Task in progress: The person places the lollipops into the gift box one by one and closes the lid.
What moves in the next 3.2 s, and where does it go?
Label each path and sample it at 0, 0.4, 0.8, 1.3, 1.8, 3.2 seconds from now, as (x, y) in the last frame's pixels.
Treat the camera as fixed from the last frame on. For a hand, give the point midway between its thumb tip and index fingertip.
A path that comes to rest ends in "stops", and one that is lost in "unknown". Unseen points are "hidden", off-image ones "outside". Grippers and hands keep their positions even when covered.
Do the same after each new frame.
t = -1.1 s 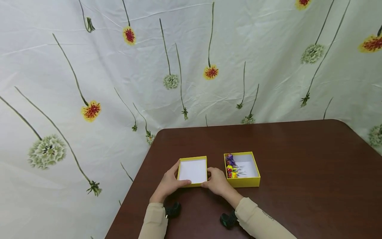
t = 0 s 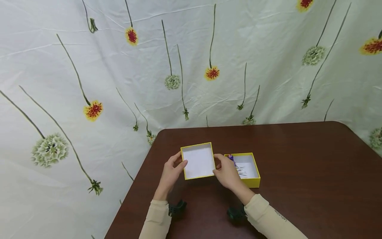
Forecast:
yellow gift box lid: (198, 161) (204, 154) (213, 148) (222, 147) (234, 152) (242, 165)
left hand: (177, 156) (184, 150) (190, 147) (200, 151) (213, 158) (222, 173)
right hand: (206, 163) (210, 152) (219, 144) (228, 145) (239, 156) (247, 171)

